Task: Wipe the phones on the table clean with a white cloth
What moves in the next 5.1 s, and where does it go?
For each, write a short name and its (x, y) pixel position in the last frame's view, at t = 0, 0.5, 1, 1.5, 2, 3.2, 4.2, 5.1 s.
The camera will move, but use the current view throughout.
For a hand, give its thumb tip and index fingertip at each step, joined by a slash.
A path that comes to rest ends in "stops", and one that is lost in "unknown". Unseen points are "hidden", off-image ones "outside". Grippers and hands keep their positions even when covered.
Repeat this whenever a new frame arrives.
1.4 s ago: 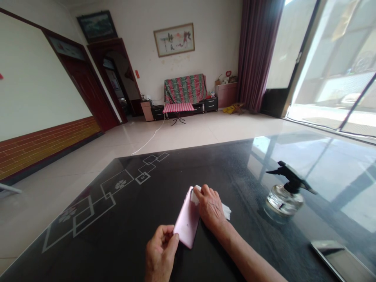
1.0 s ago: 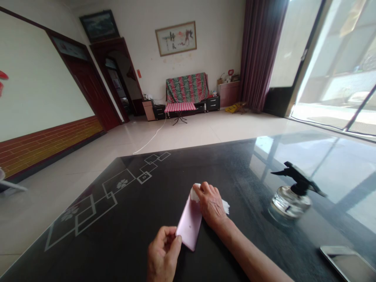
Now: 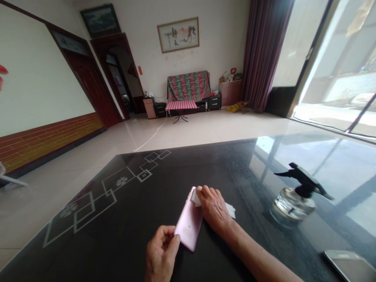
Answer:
pink smartphone: (190, 220) (190, 218) (190, 219) (191, 219) (191, 218) (199, 220) (201, 224) (192, 225)
white cloth: (219, 207) (225, 218) (227, 221) (228, 212) (216, 254) (213, 191) (215, 199) (197, 196)
left hand: (180, 233)/(177, 232) (181, 234)/(177, 232) (181, 234)/(177, 233) (180, 234)/(178, 232) (179, 233)/(177, 232) (177, 235)/(175, 231) (179, 238)/(177, 234) (186, 211)/(186, 212)
right hand: (204, 195)/(197, 193) (208, 209)/(199, 207) (206, 207)/(203, 212) (208, 197)/(206, 203) (192, 247)/(187, 245) (211, 189)/(206, 191) (212, 197)/(204, 198) (203, 198)/(185, 200)

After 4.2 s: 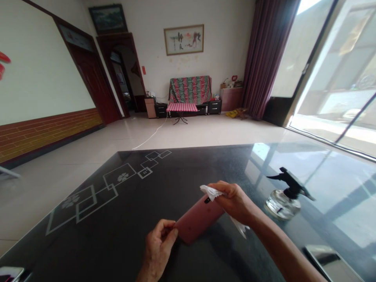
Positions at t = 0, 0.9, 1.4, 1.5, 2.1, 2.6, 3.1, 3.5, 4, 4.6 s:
pink smartphone: (200, 218) (193, 217) (189, 219) (189, 219) (189, 218) (190, 220) (194, 224) (190, 233) (189, 228) (189, 229)
white cloth: (214, 195) (198, 192) (193, 193) (193, 193) (201, 198) (199, 203) (204, 212) (205, 226) (228, 240) (205, 218)
left hand: (178, 230)/(176, 227) (187, 204)/(186, 206) (184, 205)/(184, 207) (184, 205)/(185, 206) (184, 206)/(183, 207) (184, 209)/(184, 212) (187, 216)/(187, 217) (182, 226)/(182, 227) (179, 220)/(179, 222) (181, 222)/(181, 223)
right hand: (211, 194)/(204, 195) (204, 193)/(187, 195) (198, 193)/(183, 194) (198, 193)/(182, 194) (198, 206)/(193, 196) (201, 197)/(194, 200) (207, 203)/(200, 208) (208, 218)/(196, 217) (214, 212)/(207, 215) (206, 207)/(199, 213)

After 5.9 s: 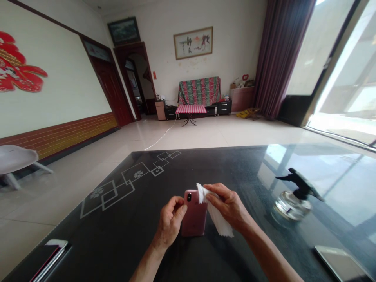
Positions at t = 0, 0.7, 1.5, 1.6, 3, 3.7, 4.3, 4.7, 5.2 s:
pink smartphone: (194, 214) (193, 212) (191, 213) (191, 213) (193, 215) (187, 208) (186, 216) stops
white cloth: (216, 215) (197, 198) (189, 209) (188, 203) (198, 206) (213, 226) (218, 216) (216, 216) (217, 205)
left hand: (186, 205)/(186, 204) (185, 203)/(185, 203) (184, 199)/(183, 202) (184, 199)/(183, 202) (183, 203)/(184, 204) (183, 189)/(181, 188) (182, 201)/(182, 201) stops
right hand: (208, 195)/(203, 190) (202, 196)/(197, 198) (192, 205)/(187, 204) (191, 201)/(185, 200) (202, 206)/(194, 204) (199, 218)/(195, 222) (193, 207)/(193, 212) (194, 209)/(194, 215) (197, 197)/(198, 203)

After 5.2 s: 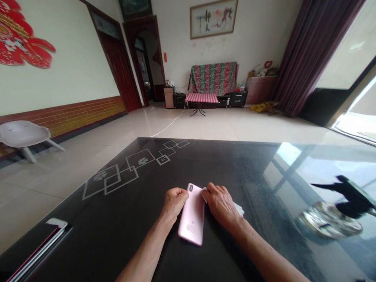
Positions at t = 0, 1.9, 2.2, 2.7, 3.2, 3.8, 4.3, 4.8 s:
pink smartphone: (192, 215) (196, 206) (199, 209) (205, 205) (205, 196) (201, 198) (204, 197) (210, 197)
white cloth: (230, 206) (231, 238) (213, 227) (218, 214) (237, 212) (231, 202) (236, 209) (241, 209)
left hand: (187, 197)/(189, 197) (185, 189)/(184, 189) (187, 197)/(188, 199) (198, 206)/(204, 205) (196, 192)/(199, 193) (197, 193)/(203, 190) (197, 194)/(203, 192) (202, 196)/(208, 196)
right hand: (207, 193)/(207, 200) (209, 227)/(205, 233) (219, 227)/(212, 232) (226, 218)/(217, 218) (227, 192)/(222, 184) (223, 182)/(216, 178) (229, 188)/(225, 184) (233, 189)/(226, 185)

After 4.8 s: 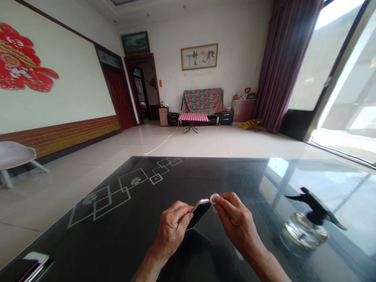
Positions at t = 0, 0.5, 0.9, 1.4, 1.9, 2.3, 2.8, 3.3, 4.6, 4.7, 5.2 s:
white cloth: (224, 222) (211, 201) (212, 208) (212, 201) (201, 203) (202, 198) (205, 198) (223, 196) (204, 196) (204, 196) (207, 197)
left hand: (191, 213)/(197, 213) (191, 213)/(194, 215) (190, 213)/(193, 215) (185, 212)/(189, 214) (185, 210)/(187, 213) (186, 208)/(188, 210) (186, 207)/(188, 209) stops
right hand: (217, 204)/(211, 200) (216, 205)/(207, 205) (219, 207)/(211, 210) (216, 202)/(209, 201) (206, 203)/(199, 205) (205, 198)/(200, 202) (208, 198)/(205, 204) (222, 195)/(220, 200) (205, 195)/(203, 201) (206, 195)/(204, 201) (210, 196)/(209, 205)

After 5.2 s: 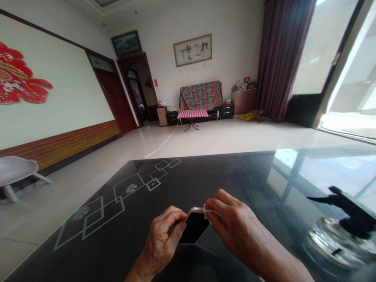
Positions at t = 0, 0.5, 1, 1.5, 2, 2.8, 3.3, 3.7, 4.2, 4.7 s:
pink smartphone: (195, 226) (197, 226) (196, 225) (194, 224) (190, 222) (189, 221) (188, 221) (188, 222) (189, 244) outside
white cloth: (207, 211) (210, 216) (208, 212) (207, 209) (247, 232) (222, 237) (229, 234) (224, 238) (235, 274) outside
left hand: (185, 223)/(188, 224) (186, 224)/(189, 225) (186, 224)/(189, 223) (186, 222)/(189, 222) (178, 218)/(181, 220) (176, 215)/(180, 216) (177, 214)/(181, 216) (179, 217)/(183, 218) (179, 233)/(185, 235) outside
right hand: (211, 209)/(210, 221) (212, 213)/(213, 225) (211, 210)/(212, 221) (209, 207)/(210, 217) (223, 197)/(223, 201) (207, 204)/(201, 203) (210, 202)/(204, 203) (209, 201)/(203, 201) (214, 219)/(211, 223) outside

